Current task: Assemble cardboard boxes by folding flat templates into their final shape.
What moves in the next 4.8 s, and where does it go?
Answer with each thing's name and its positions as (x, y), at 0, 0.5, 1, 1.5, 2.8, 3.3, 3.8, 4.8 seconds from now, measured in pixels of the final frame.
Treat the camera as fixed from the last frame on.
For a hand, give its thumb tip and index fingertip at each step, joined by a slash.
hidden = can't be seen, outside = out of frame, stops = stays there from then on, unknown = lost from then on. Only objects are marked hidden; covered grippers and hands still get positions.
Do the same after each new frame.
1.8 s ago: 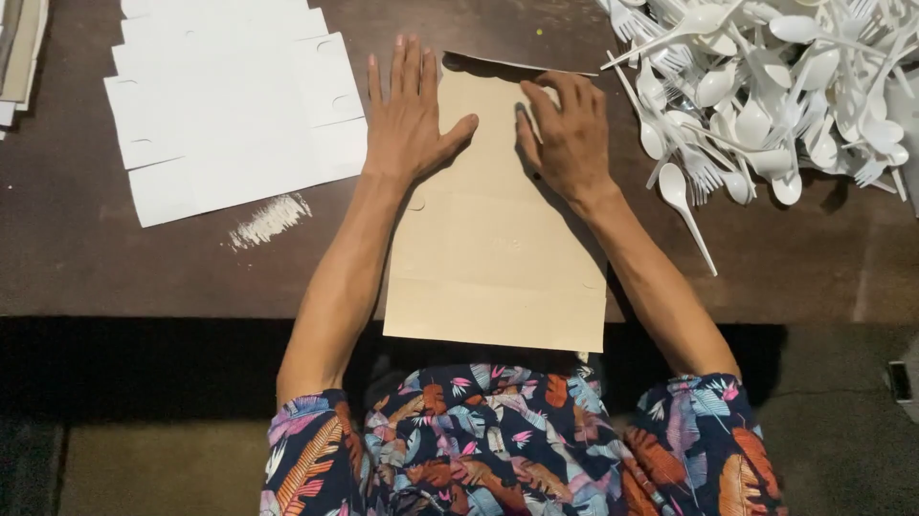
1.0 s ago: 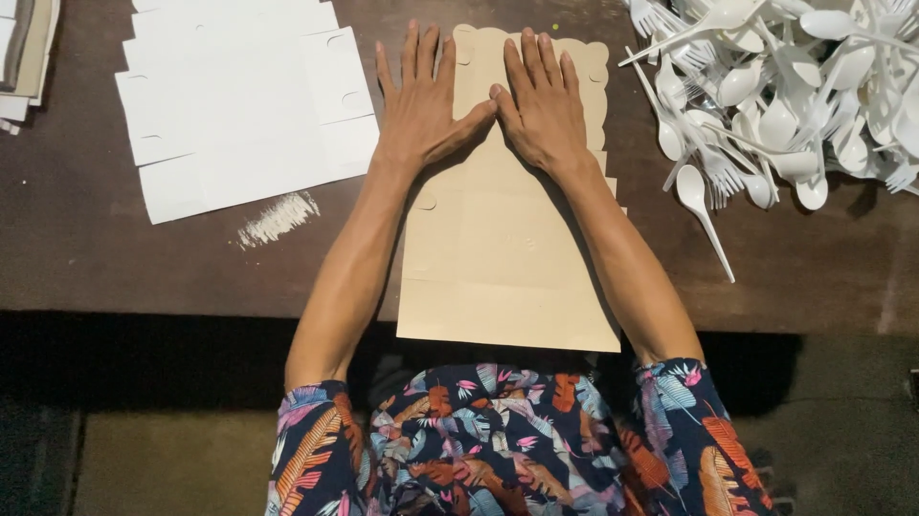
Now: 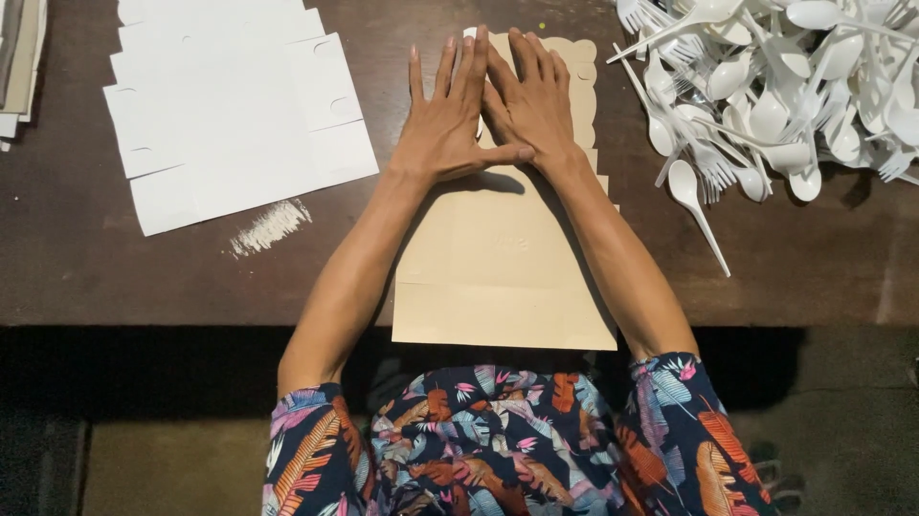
tan and white cardboard box template: (507, 191) (506, 193) (507, 189) (509, 190) (506, 193) (505, 188) (498, 186) (505, 171)
left hand: (536, 158)/(486, 37) (467, 30)/(461, 5) (469, 82)/(462, 32) (460, 35)/(430, 5) (470, 35)/outside (462, 128)/(412, 53) (460, 243)/(384, 180) (461, 192)/(417, 155)
right hand: (485, 83)/(482, 38) (482, 87)/(480, 44) (481, 85)/(480, 41) (484, 85)/(482, 42) (483, 86)/(479, 44) (480, 86)/(477, 43) (467, 105)/(468, 95) (455, 149)/(460, 97)

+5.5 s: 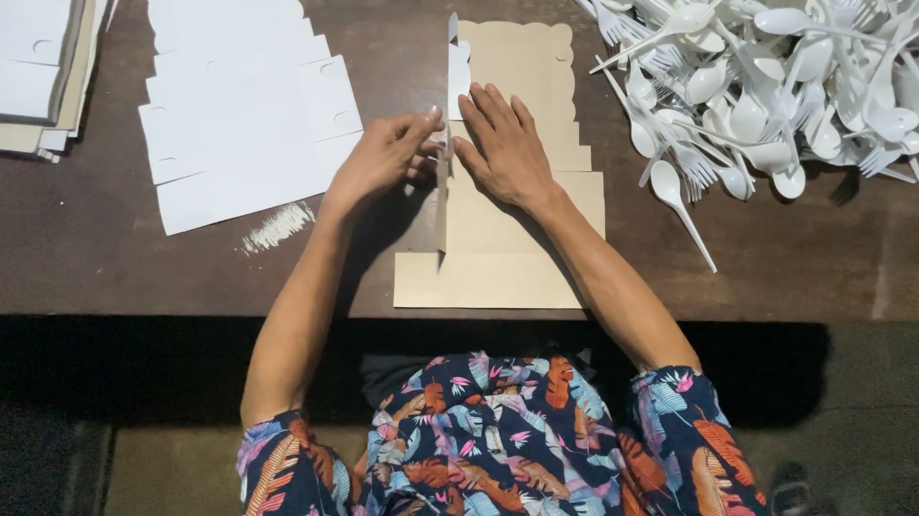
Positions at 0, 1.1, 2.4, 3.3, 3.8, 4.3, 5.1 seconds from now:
left hand: (438, 110)/(451, 140) (449, 106)/(416, 83) (455, 121)/(395, 58) (453, 119)/(406, 58) (452, 227)/(406, 134) (432, 310)/(422, 238) (470, 260)/(469, 228)
right hand: (456, 140)/(461, 97) (473, 181)/(462, 128) (470, 181)/(460, 129) (469, 183)/(458, 130) (469, 182)/(457, 129) (472, 180)/(462, 127) (475, 245)/(470, 176)

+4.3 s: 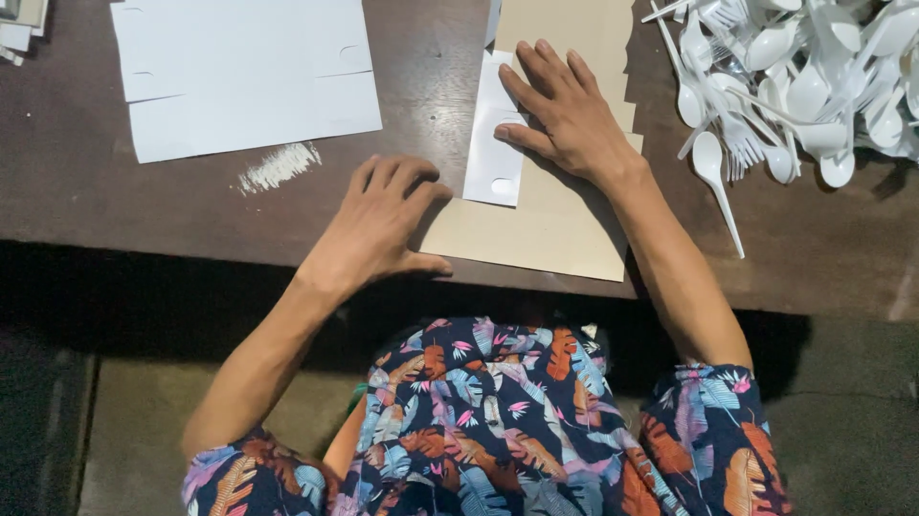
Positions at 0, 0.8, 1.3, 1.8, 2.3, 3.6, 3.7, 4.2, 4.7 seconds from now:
tan and white cardboard box template: (550, 107) (560, 97) (559, 91) (559, 88) (558, 93) (563, 91) (563, 100) (558, 140) (545, 148)
left hand: (449, 272)/(445, 192) (495, 221)/(497, 186) (488, 172)/(489, 117) (488, 220)/(480, 146) (487, 200)/(488, 123) (494, 270)/(486, 138) (504, 239)/(483, 125) (586, 81)/outside (576, 116)/(545, 29)
right hand: (504, 132)/(500, 69) (503, 206)/(503, 127) (504, 206)/(505, 116) (503, 204)/(504, 115) (501, 206)/(505, 119) (498, 215)/(501, 125) (499, 215)/(498, 131) (596, 66)/(604, 15) outside

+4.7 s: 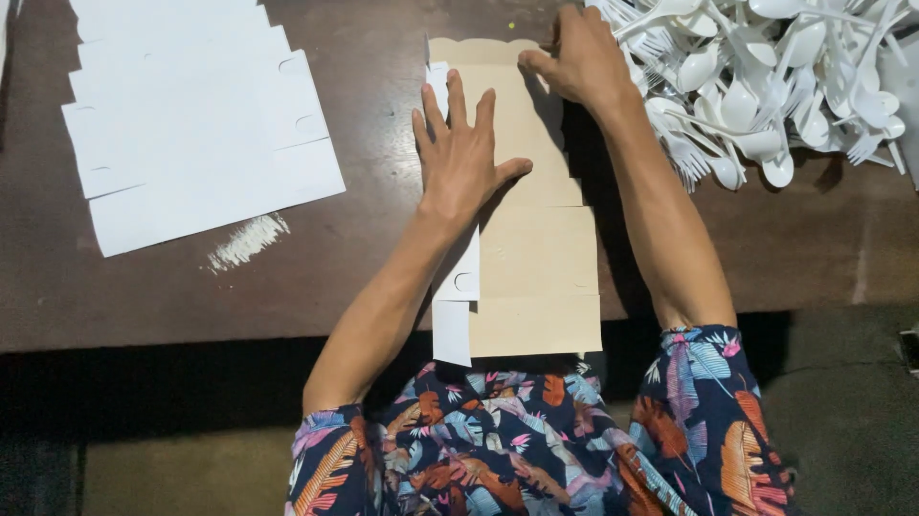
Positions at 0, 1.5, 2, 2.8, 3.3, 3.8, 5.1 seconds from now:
left hand: (530, 166)/(488, 92) (541, 99)/(530, 56) (513, 99)/(505, 74) (502, 102)/(505, 57) (501, 107)/(504, 56) (504, 108)/(506, 59) (508, 107)/(514, 57)
right hand: (523, 56)/(558, 41) (545, 73)/(543, 37) (514, 101)/(516, 70) (520, 77)/(534, 41) (524, 104)/(541, 43) (522, 110)/(542, 50) (532, 206)/(547, 148)

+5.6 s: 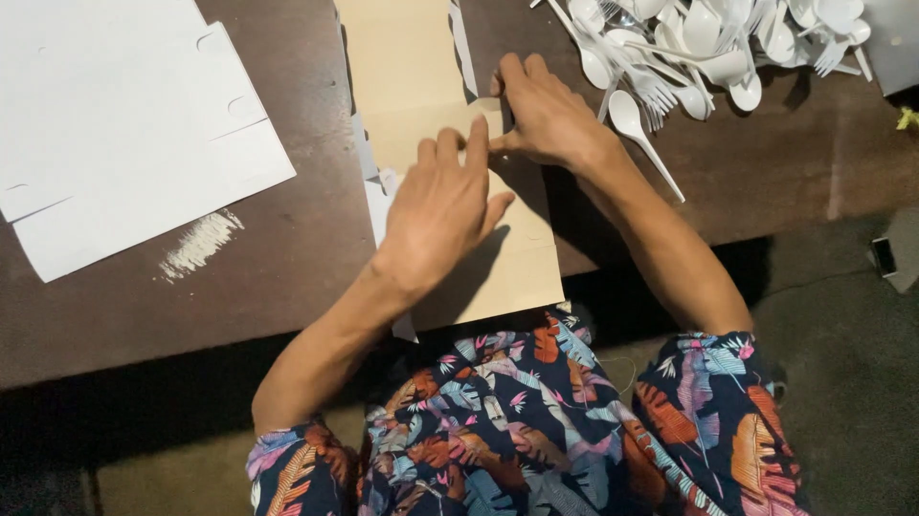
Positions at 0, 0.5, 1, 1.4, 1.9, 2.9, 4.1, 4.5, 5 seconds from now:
tan and white cardboard box template: (445, 151) (441, 152) (441, 152) (444, 153) (433, 152) (412, 138) stops
left hand: (511, 193)/(477, 119) (550, 206)/(457, 120) (529, 227)/(468, 105) (549, 229)/(466, 102) (494, 211)/(467, 109) (448, 193)/(438, 138) stops
right hand: (479, 148)/(501, 98) (472, 128)/(483, 64) (516, 158)/(509, 121) (491, 145)/(509, 118) (515, 105)/(517, 97) (463, 91)/(470, 80) (459, 101)/(488, 33) (483, 225)/(502, 142) (448, 88)/(487, 13)

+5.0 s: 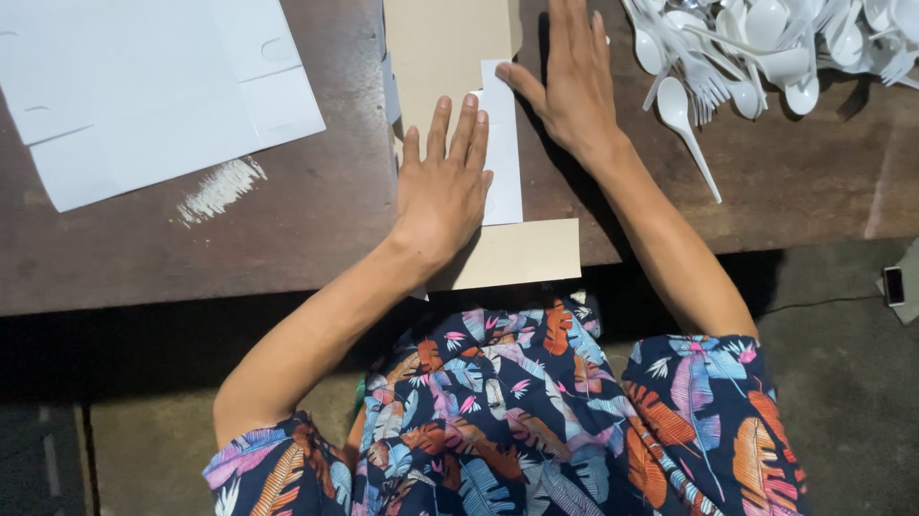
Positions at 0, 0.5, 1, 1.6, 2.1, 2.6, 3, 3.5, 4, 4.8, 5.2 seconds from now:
tan and white cardboard box template: (457, 115) (460, 112) (469, 108) (464, 92) (458, 92) (461, 93) (460, 91) (461, 88) (464, 90) (457, 105) (459, 102)
left hand: (488, 173)/(484, 113) (488, 169)/(483, 119) (501, 158)/(491, 96) (488, 226)/(495, 147) (478, 225)/(489, 145) (475, 223)/(488, 144) (475, 224)/(487, 144) (474, 222)/(488, 141) (478, 224)/(490, 143) (502, 214)/(480, 199) (560, 268)/(499, 277)
right hand: (499, 61)/outside (532, 232)/(539, 168) (553, 295)/(550, 194) (523, 232)/(511, 215) (518, 183)/(528, 130) (525, 267)/(537, 177) (513, 151)/(533, 96) (526, 258)/(546, 170) (514, 194)/(537, 126) (468, 167)/(507, 93) (521, 141)/(538, 99)

